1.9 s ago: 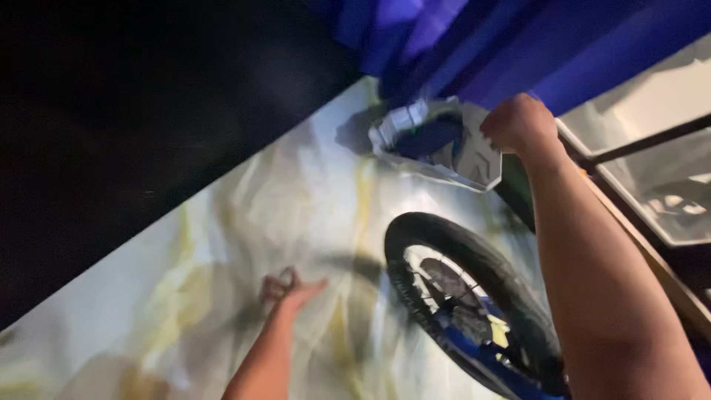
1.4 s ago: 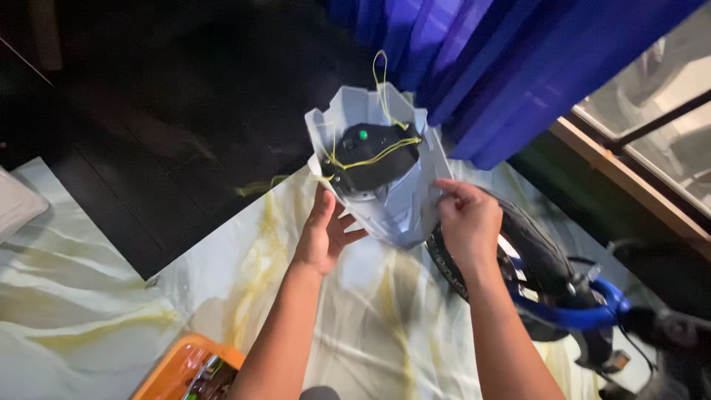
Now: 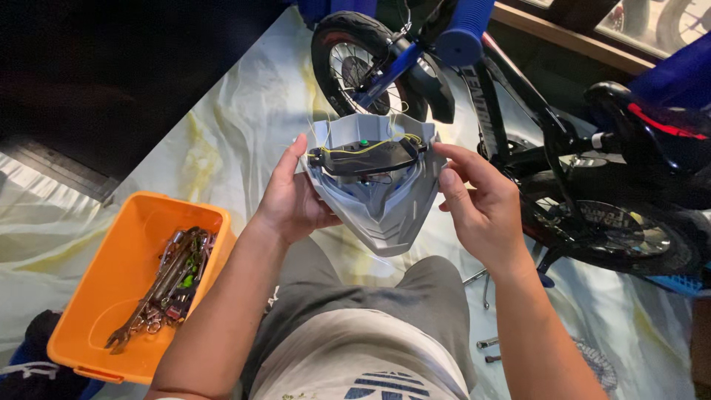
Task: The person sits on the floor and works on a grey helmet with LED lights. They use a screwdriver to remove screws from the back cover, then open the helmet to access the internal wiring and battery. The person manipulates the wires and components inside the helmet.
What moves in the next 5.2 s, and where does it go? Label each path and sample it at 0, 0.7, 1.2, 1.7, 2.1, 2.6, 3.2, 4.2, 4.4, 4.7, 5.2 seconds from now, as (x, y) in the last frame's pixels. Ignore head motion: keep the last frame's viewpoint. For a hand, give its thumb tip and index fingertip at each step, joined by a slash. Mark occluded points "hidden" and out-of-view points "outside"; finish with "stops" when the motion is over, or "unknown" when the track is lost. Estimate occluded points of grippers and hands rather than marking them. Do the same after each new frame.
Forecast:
grey LED helmet mask: (372, 180) (378, 204) (397, 207) (450, 179) (505, 189) (489, 207) (513, 211) (549, 166) (552, 165) (551, 162) (488, 157)
yellow string: (367, 147) (372, 168) (378, 170) (442, 152) (496, 162) (493, 171) (540, 163) hidden hidden hidden (513, 158)
left hand: (296, 136)/(356, 160) (309, 147)/(368, 157) (314, 149)/(375, 178) (415, 187)/(403, 189) (437, 204)/(439, 177) (462, 230)/(452, 187) (478, 240)/(455, 188) (463, 191)/(478, 135) (463, 193)/(476, 136) (462, 190)/(474, 135) (441, 168)/(461, 151)
right hand: (441, 172)/(435, 148) (466, 166)/(427, 172) (476, 164)/(439, 179) (451, 253)/(434, 189) (505, 259)/(481, 228) (498, 224)/(496, 181) (575, 218)/(531, 196) (649, 161)/(592, 131) (656, 158)/(598, 130) (653, 155)/(598, 127) (531, 160)/(501, 134)

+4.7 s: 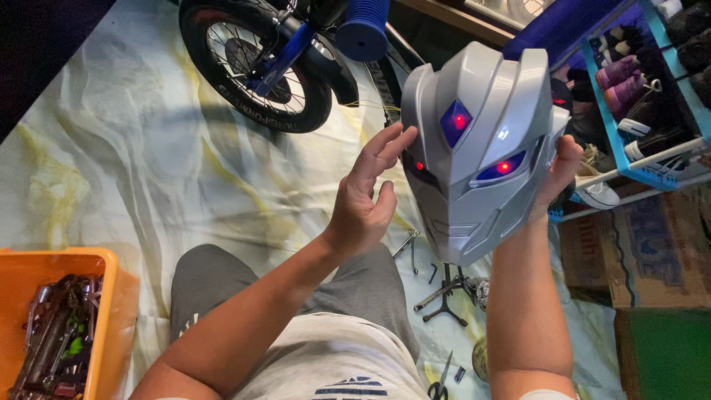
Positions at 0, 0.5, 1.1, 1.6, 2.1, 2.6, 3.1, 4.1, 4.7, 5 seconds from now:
grey LED helmet mask: (478, 150) (413, 148) (402, 149) (415, 139) (462, 117) (397, 147) (377, 181) (373, 178) (375, 170) (369, 173)
yellow string: hidden (439, 147) (440, 134) (425, 112) (457, 82) (411, 138) (395, 202) (394, 206) (413, 183) (416, 179)
left hand: (387, 188)/(395, 124) (361, 164)/(385, 136) (324, 138)/(387, 133) (346, 105)/(411, 114) (381, 67)/(465, 91) (345, 118)/(379, 135) (286, 155)/(324, 160) (325, 193)/(330, 187) stops
right hand: (572, 138)/(521, 106) (458, 155)/(425, 120) (502, 152)/(491, 126) (470, 146)/(474, 105) (510, 73)/(495, 76) (478, 140)/(475, 122) (441, 195)/(429, 184) (439, 191)/(430, 186) (508, 184)/(508, 179) (479, 175)/(480, 173)

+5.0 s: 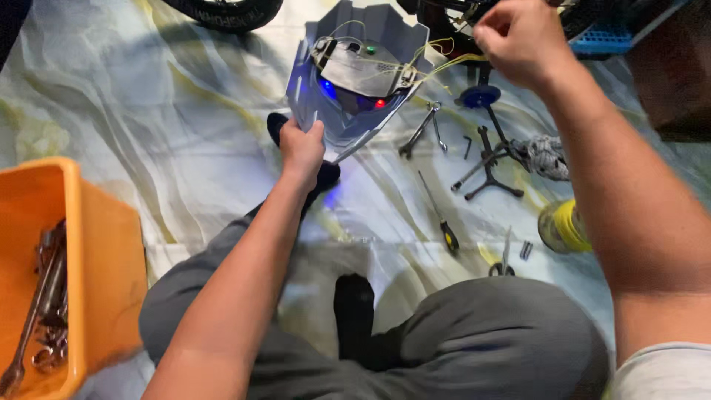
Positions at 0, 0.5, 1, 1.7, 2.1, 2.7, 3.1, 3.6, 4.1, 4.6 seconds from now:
grey LED helmet mask: (355, 80) (381, 141) (380, 215) (356, 196) (358, 205) (366, 217) (366, 206) stops
black and yellow screwdriver: (442, 221) (442, 221) (442, 221) (442, 221) (436, 219) (467, 180) (422, 155) (386, 148) (377, 151) (372, 148)
yellow string: (405, 67) (414, 133) (403, 217) (373, 197) (373, 212) (378, 225) (376, 216) stops
left hand: (319, 122)/(318, 113) (328, 165)/(330, 155) (337, 221)/(349, 205) (325, 219)/(322, 212) (326, 227)/(324, 216) (325, 235)/(321, 217) (343, 214)/(328, 192) (342, 227)/(332, 196) (343, 226)/(334, 196) (347, 224)/(335, 199)
right hand: (476, 32)/(478, 31) (445, 125)/(436, 134) (423, 172)/(422, 211) (457, 204)/(460, 202) (440, 252)/(456, 241) (486, 196)/(480, 196) (456, 186)/(457, 178) (417, 176)/(427, 167) (409, 178)/(418, 168) (405, 176)/(413, 167)

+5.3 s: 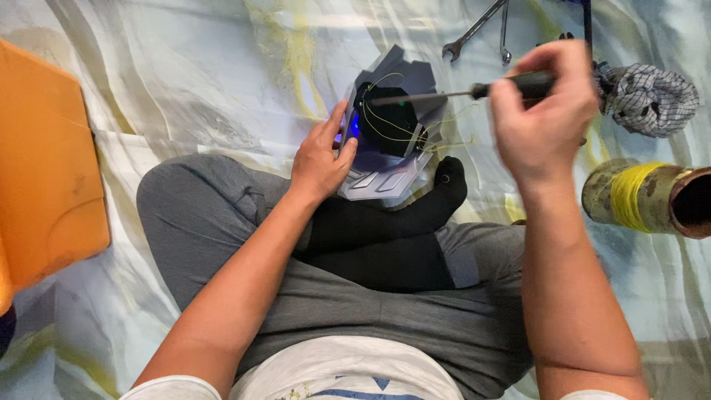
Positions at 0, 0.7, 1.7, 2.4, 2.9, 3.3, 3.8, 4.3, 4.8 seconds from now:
grey LED helmet mask: (389, 124) (392, 122) (378, 134) (377, 133) (364, 120) (361, 113) (389, 131) (396, 134) (394, 134)
black and yellow screwdriver: (471, 92) hidden (568, 197) (537, 105) (538, 209) (660, 218) (541, 78) (427, 101) (420, 106)
yellow string: (400, 130) (371, 111) (437, 138) (436, 129) hidden hidden hidden hidden hidden
left hand: (355, 142)/(344, 99) (353, 137)/(344, 107) (334, 139)/(326, 111) (328, 148)/(321, 119) (323, 142)/(312, 117) (322, 140)/(313, 118) (344, 155)/(331, 115) (361, 139)/(343, 101) (358, 134)/(345, 103)
right hand: (517, 87)/(527, 78) (364, 139)/(373, 137) (503, 151)/(514, 137) (467, 114)/(472, 90) (447, 193)/(448, 195) (554, 201)/(548, 189) (583, 74)/(621, 50) (456, 81)/(477, 67) (449, 91)/(470, 78)

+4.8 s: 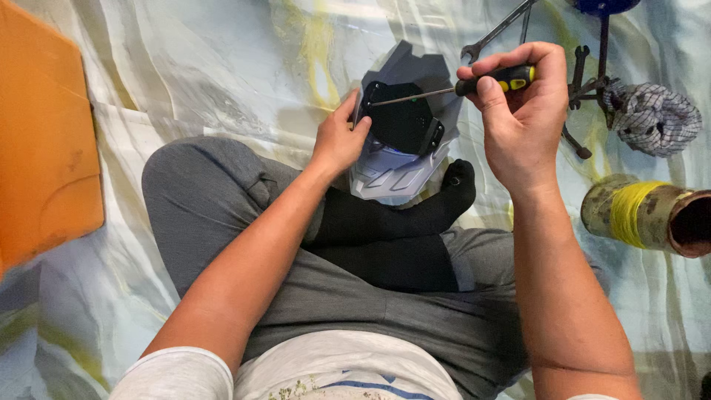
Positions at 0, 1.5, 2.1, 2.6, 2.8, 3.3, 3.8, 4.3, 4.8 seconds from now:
black and yellow screwdriver: (455, 89) (442, 93) (442, 97) (435, 94) (435, 93) (438, 90) (440, 92) (425, 90) (422, 91)
left hand: (367, 119)/(356, 85) (370, 120)/(360, 88) (369, 120)/(359, 88) (369, 121)/(360, 89) (370, 120)/(360, 89) (369, 119)/(358, 90) (370, 120)/(358, 92) (368, 118)/(350, 68) (375, 117)/(370, 97)
right hand: (482, 78)/(506, 66) (447, 89)/(483, 78) (448, 92)/(478, 80) (444, 100)/(458, 85) (447, 97)/(461, 77) (447, 92)/(477, 72) (440, 99)/(451, 77) (432, 105)/(443, 72) (426, 83)/(458, 70)

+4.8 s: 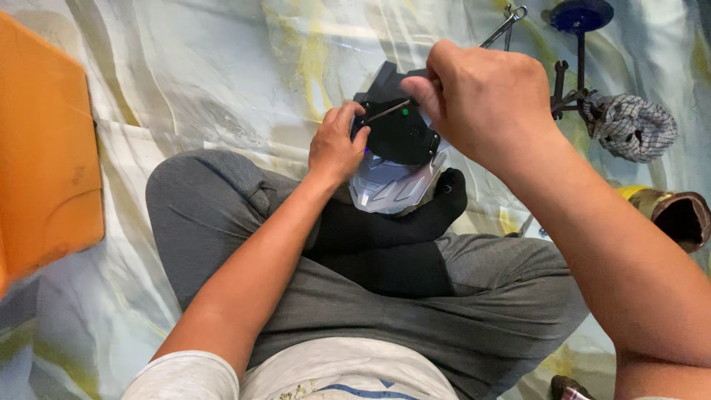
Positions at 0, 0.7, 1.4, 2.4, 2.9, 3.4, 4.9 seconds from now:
grey LED helmet mask: (396, 138) (397, 140) (399, 138) (410, 139) stops
black and yellow screwdriver: (407, 102) (413, 99) (454, 87) (482, 110) (477, 103) (471, 99) (458, 96)
left hand: (367, 129)/(361, 110) (366, 125)/(362, 116) (363, 123)/(357, 117) (328, 117)/(320, 118) (362, 106)/(348, 100) (374, 129)/(371, 96) (375, 132)/(373, 103)
right hand: (410, 95)/(440, 81) (410, 91)/(431, 56) (475, 82)/(493, 59) (512, 97)/(525, 93) (511, 92)/(524, 89) (502, 87)/(515, 86) (471, 95)/(487, 91)

